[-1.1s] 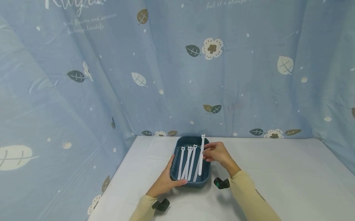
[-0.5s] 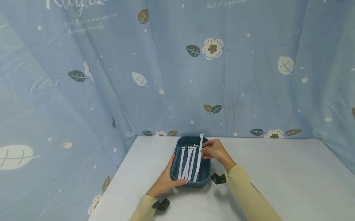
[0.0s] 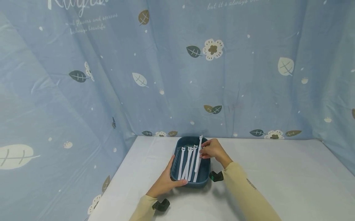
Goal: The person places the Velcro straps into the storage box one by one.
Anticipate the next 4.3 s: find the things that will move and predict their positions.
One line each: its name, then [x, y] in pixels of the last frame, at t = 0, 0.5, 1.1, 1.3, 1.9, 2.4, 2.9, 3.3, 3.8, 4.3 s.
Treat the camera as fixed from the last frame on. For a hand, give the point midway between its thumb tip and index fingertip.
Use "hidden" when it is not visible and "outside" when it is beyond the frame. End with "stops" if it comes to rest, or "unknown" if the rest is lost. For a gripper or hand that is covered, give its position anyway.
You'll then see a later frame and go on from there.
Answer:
white Velcro strap: [199, 154] [197, 156] [197, 157] [197, 157] [197, 157] [197, 157] [193, 163] stops
right hand: [200, 150] [199, 151] [198, 153] [198, 153] [198, 153] [198, 153] [198, 153] [198, 153] [198, 150] [205, 140]

